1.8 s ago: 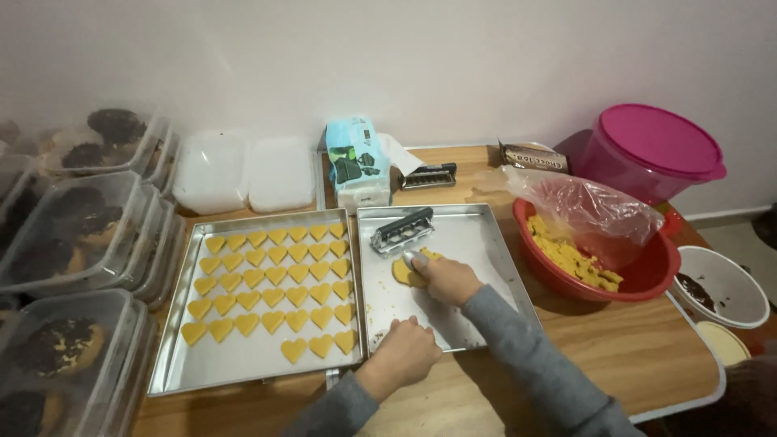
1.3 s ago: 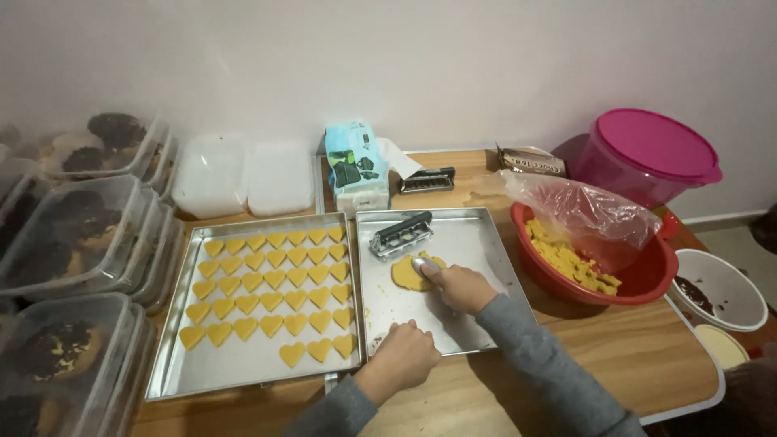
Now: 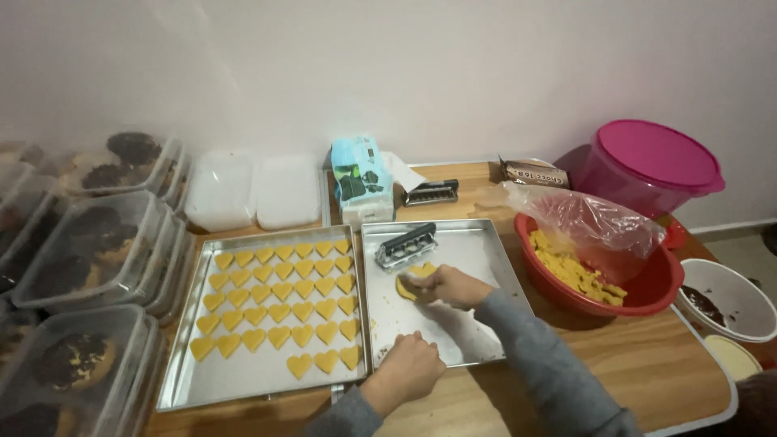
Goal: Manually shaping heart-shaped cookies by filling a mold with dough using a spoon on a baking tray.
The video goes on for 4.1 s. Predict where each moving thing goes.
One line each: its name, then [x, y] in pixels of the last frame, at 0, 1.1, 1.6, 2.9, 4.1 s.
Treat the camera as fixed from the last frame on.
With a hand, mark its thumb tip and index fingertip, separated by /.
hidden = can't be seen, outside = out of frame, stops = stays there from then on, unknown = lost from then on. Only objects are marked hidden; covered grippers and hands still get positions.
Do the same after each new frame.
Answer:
metal spoon: [413, 283] [439, 264] [441, 271] [407, 285] [446, 275]
right hand: [418, 299]/[405, 283] [449, 274]/[433, 265] [448, 282]/[434, 270] [422, 301]/[409, 285] [461, 287]/[440, 276]

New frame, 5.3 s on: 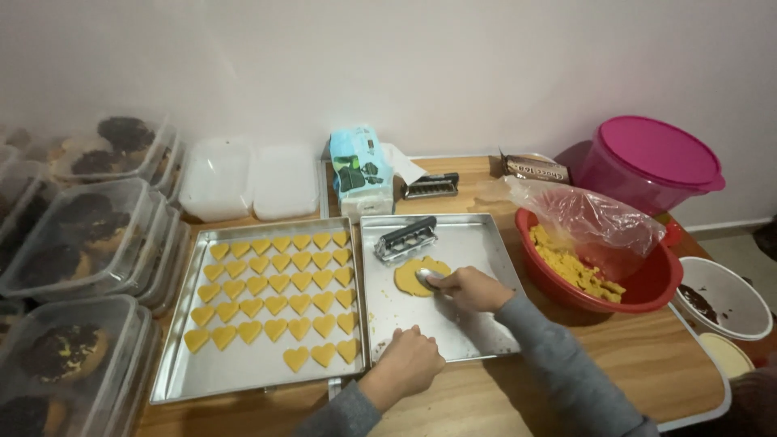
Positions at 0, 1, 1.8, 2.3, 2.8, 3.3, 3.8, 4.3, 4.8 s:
metal spoon: [429, 278] [464, 245] [464, 236] [464, 229] stops
metal heart cookie cutter with dark handle: [406, 239] [406, 239] [424, 255] [426, 269] stops
right hand: [441, 291]/[425, 281] [485, 271]/[466, 252] [449, 246]/[432, 239] [446, 263]/[438, 261] stops

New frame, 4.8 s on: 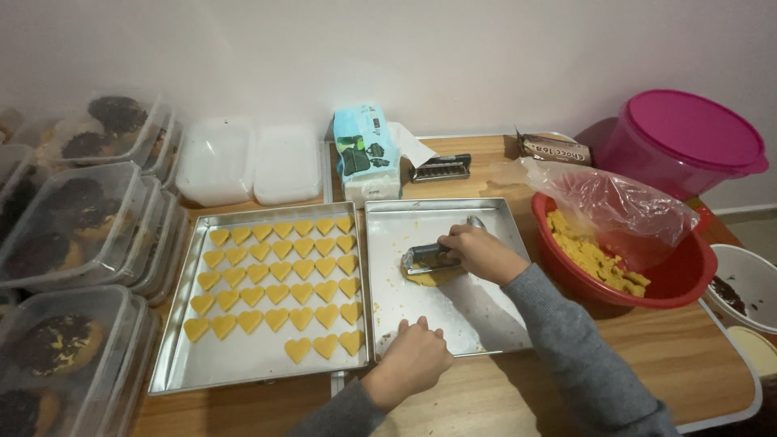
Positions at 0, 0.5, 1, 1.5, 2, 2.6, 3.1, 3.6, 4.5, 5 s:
metal heart cookie cutter with dark handle: [432, 259] [434, 257] [434, 259] [429, 260] [421, 264] [418, 265] [416, 265] [417, 266] [417, 263] [404, 226]
right hand: [454, 252]/[441, 248] [454, 249]/[448, 252] [452, 251]/[442, 249] [415, 228]/[442, 252] [414, 235]/[444, 256] [416, 235]/[441, 256] [415, 239]/[438, 259] [416, 239]/[438, 260] [419, 241]/[434, 252] [399, 195]/[427, 217]

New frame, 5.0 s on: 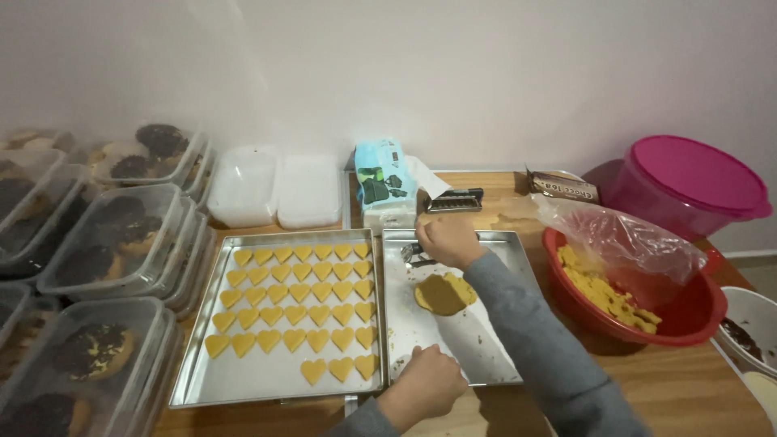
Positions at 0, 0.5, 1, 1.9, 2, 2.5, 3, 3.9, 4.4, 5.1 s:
metal spoon: [496, 260] [496, 260] [499, 264] [503, 270] [523, 271] [519, 244] [506, 249] [517, 250] stops
metal heart cookie cutter with dark handle: [420, 254] [402, 249] [423, 255] stops
right hand: [417, 224]/[442, 246] [393, 225]/[421, 245] [421, 228]/[427, 230] [503, 289]/[497, 291] [505, 278]/[499, 274] [491, 249]/[489, 249] [480, 256]/[478, 257] [494, 254]/[493, 253] [496, 259]/[496, 259] [493, 261]/[488, 263]

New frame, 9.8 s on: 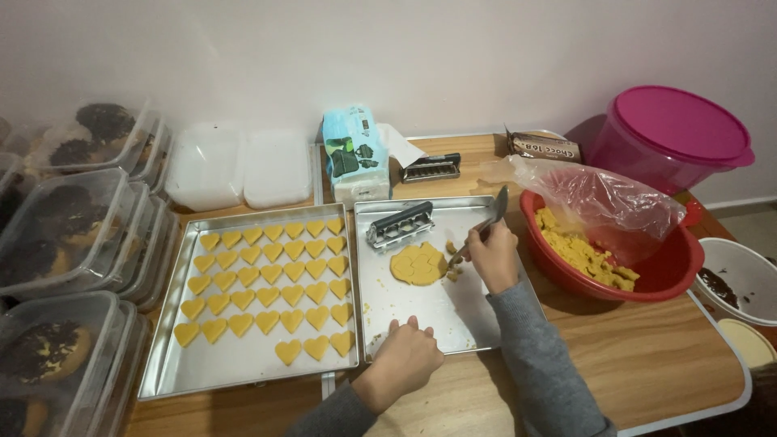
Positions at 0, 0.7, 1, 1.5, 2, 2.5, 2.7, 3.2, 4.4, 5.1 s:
metal spoon: [484, 225] [485, 227] [487, 227] [487, 226] [482, 226] [464, 231] [458, 237] stops
right hand: [474, 232]/[472, 236] [474, 235]/[470, 238] [475, 234]/[473, 236] [477, 234]/[472, 240] [471, 234]/[468, 240] [455, 241]/[455, 246] [448, 246]/[449, 250] stops

